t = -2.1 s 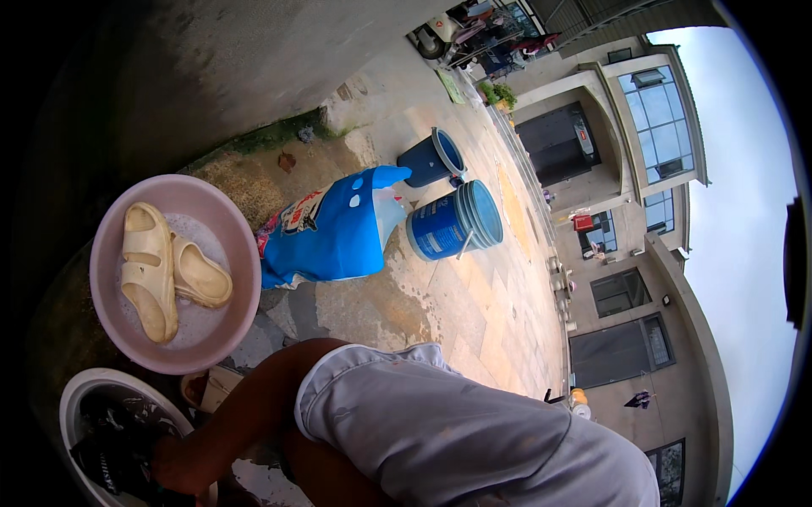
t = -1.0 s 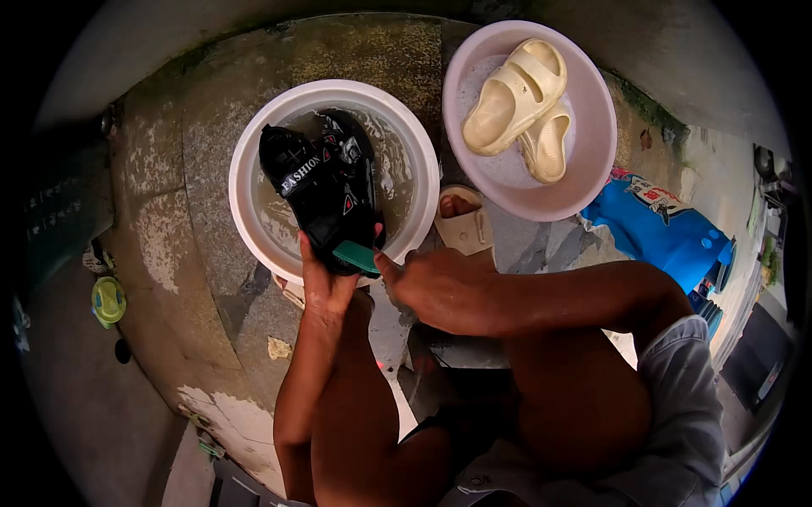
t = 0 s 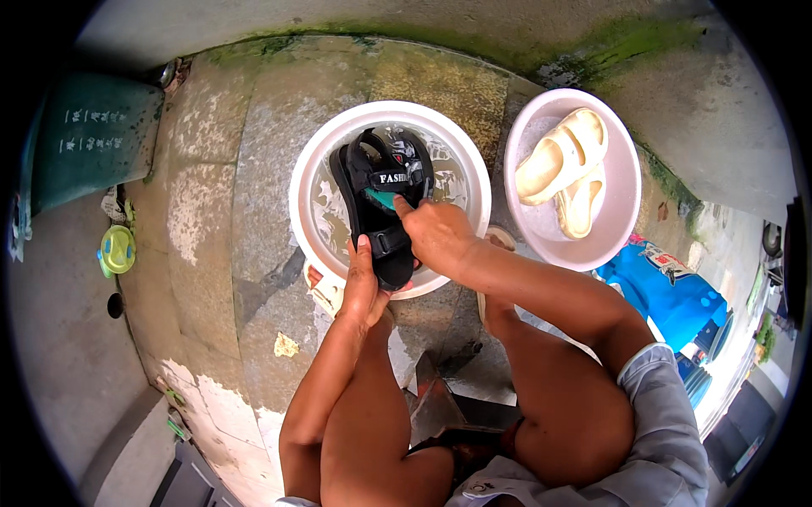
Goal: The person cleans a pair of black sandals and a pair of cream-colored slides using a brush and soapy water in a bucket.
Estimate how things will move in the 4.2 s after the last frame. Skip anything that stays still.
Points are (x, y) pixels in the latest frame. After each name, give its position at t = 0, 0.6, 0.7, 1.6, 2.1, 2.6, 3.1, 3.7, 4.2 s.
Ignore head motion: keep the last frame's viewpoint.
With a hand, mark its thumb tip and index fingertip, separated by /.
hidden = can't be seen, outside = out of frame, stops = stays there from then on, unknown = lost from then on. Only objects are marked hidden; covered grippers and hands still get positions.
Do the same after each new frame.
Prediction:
black strap sandal: (374, 209) (367, 221) (367, 210) (355, 225) (345, 228) (354, 226) (321, 240) (313, 238) (331, 234)
green scrub brush: (383, 200) (373, 227) (381, 220) (353, 222) (377, 170) (390, 160) (362, 188) (328, 223) (317, 239)
left hand: (358, 232)/(379, 229) (341, 239)/(381, 233) (350, 235)/(365, 221) (333, 266)/(347, 260) (351, 274)/(365, 262) (352, 276)/(369, 261) (341, 264)/(370, 252) (305, 276)/(305, 265) (321, 279)/(322, 269)
right hand: (419, 222)/(401, 198) (415, 237)/(393, 223) (408, 233)/(390, 214) (410, 236)/(377, 213) (425, 199)/(391, 173) (420, 186)/(397, 159) (401, 214)/(374, 188) (374, 248)/(337, 218) (373, 251)/(337, 228)

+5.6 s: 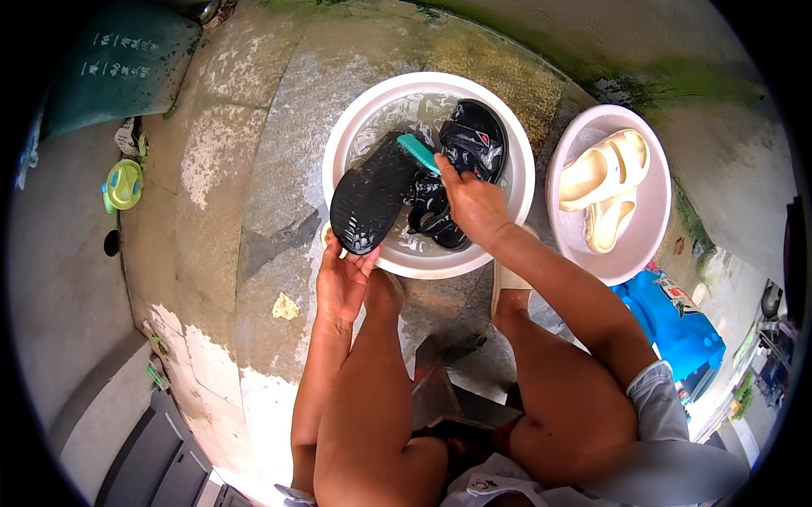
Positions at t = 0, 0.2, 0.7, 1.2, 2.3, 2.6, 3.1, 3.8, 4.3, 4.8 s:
black strap sandal: (373, 194) (356, 205) (320, 172) (270, 189) stops
black strap sandal: (462, 165) (462, 165) (462, 165) (462, 165) (425, 177) (373, 178) (384, 185) (412, 189) (399, 196) (399, 195)
green scrub brush: (419, 153) (362, 216) (495, 124) (477, 147) (471, 169) (403, 175) (388, 176) (437, 131) (415, 176) (380, 221)
left hand: (330, 236)/(348, 226) (307, 238)/(337, 225) (291, 238)/(283, 219) (294, 246)/(294, 230) (426, 215)/(403, 187) (332, 206)/(372, 192) (365, 215)/(364, 198) (381, 222)/(380, 204) (347, 216)/(367, 205) (343, 214)/(368, 204)
right hand: (445, 198)/(427, 160) (418, 234)/(396, 203) (507, 156)/(508, 143) (489, 180)/(487, 168) (462, 160)/(456, 150) (431, 197)/(417, 165) (425, 201)/(405, 172) (456, 174)/(434, 142) (448, 206)/(421, 173) (428, 233)/(396, 205)

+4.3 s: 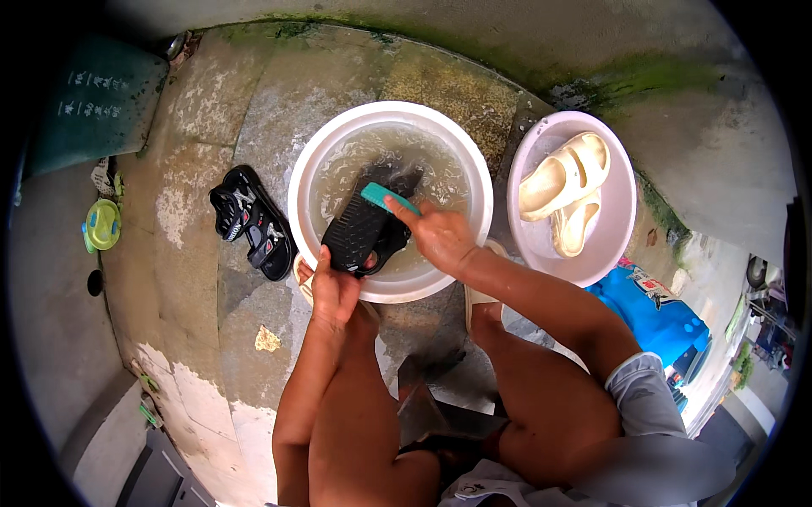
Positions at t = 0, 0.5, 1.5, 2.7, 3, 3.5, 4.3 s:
black strap sandal: (372, 221) (371, 220) (387, 219) (387, 234) (387, 223) (383, 202) (397, 189)
green scrub brush: (387, 199) (356, 245) (395, 179) (407, 185) (410, 180) (448, 143) (427, 139)
left hand: (324, 242)/(344, 230) (320, 240)/(344, 229) (357, 248)/(351, 229) (368, 286)/(368, 242) (380, 275)/(352, 232) (390, 250)/(354, 203) (418, 211)/(409, 157)
right hand: (422, 225)/(393, 195) (404, 254)/(370, 229) (416, 209)/(396, 189) (432, 210)/(412, 179) (432, 196)/(430, 164) (464, 164)/(465, 143) (455, 171)/(446, 140)

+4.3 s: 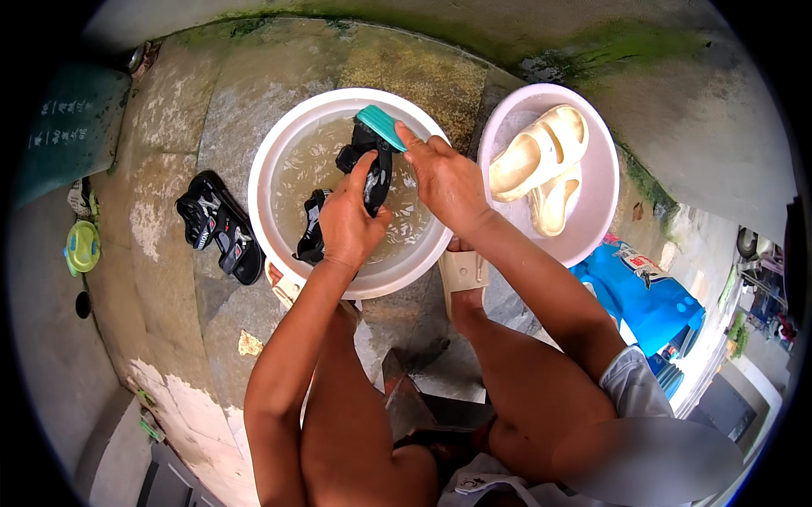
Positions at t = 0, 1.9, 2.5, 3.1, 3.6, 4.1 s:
black strap sandal: (353, 184) (285, 174) (302, 176) (333, 195) (355, 219) (339, 205)
green scrub brush: (381, 128) (335, 235) (345, 209) (404, 161) (361, 201) (361, 200)
left hand: (380, 204)/(365, 149) (260, 196)/(292, 175) (267, 203)/(302, 179) (293, 215)/(319, 197) (327, 228)/(345, 220) (305, 222)/(327, 215)
right hand: (414, 159)/(401, 127) (385, 259)/(349, 237) (373, 239)/(338, 217) (414, 178)/(406, 155) (408, 228)/(379, 201) (394, 219)/(375, 190)

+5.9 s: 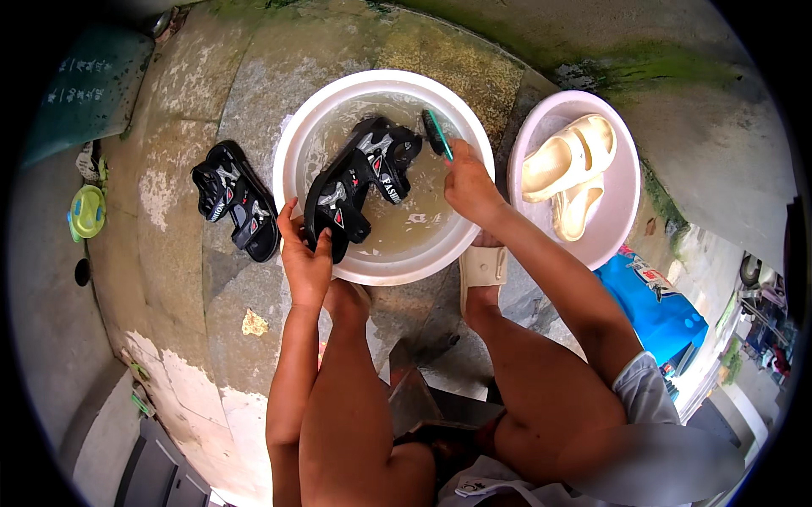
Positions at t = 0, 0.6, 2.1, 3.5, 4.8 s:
black strap sandal: (360, 185) (379, 191) (384, 195) (563, 186) (557, 190)
green scrub brush: (436, 133) (429, 121) (399, 181) (594, 232) (581, 234)
left hand: (326, 229)/(301, 192) (329, 217)/(330, 209) (365, 235)/(355, 222) (437, 278)/(444, 235) (362, 254)/(359, 245)
right hand: (450, 163)/(448, 136) (445, 149)/(435, 119) (420, 206)/(408, 172) (565, 225)/(564, 203) (413, 261)/(407, 249)

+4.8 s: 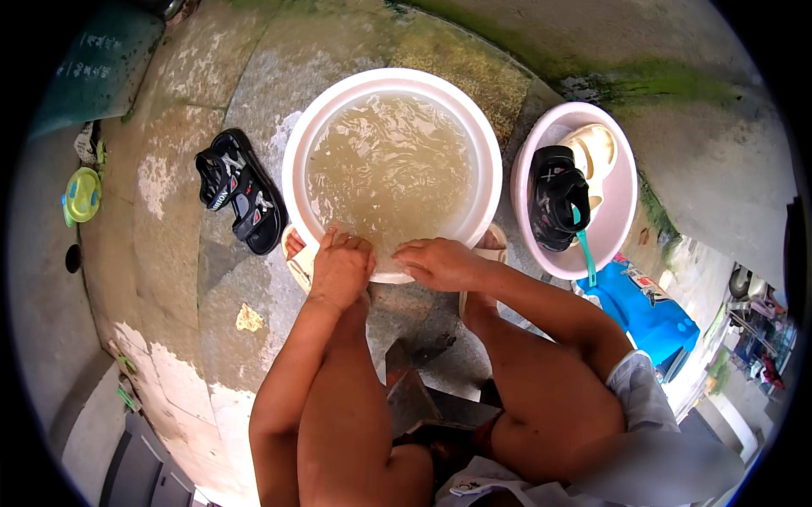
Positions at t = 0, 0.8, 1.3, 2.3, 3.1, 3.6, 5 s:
black strap sandal: (241, 190) (241, 190) (241, 190) (236, 186) (245, 246) (308, 122) (354, 193)
green scrub brush: (582, 241) (582, 241) hidden hidden (570, 220) (599, 231) (573, 192)
white plastic basin: (392, 175) (392, 183) (406, 191) (424, 72) (340, 93) (340, 93) (406, 121)
left hand: (364, 252)/(361, 243) (337, 269)/(298, 255) (309, 256)/(297, 251) (251, 234)/(220, 223) (253, 251)/(238, 249) (318, 162)/(308, 158) (415, 214)/(420, 201)
right hand: (415, 260)/(409, 248) (485, 189)/(482, 160) (505, 225)/(498, 197) (528, 103)/(538, 79) (577, 230)/(591, 212) (576, 228)/(585, 224) (547, 184)/(575, 192)

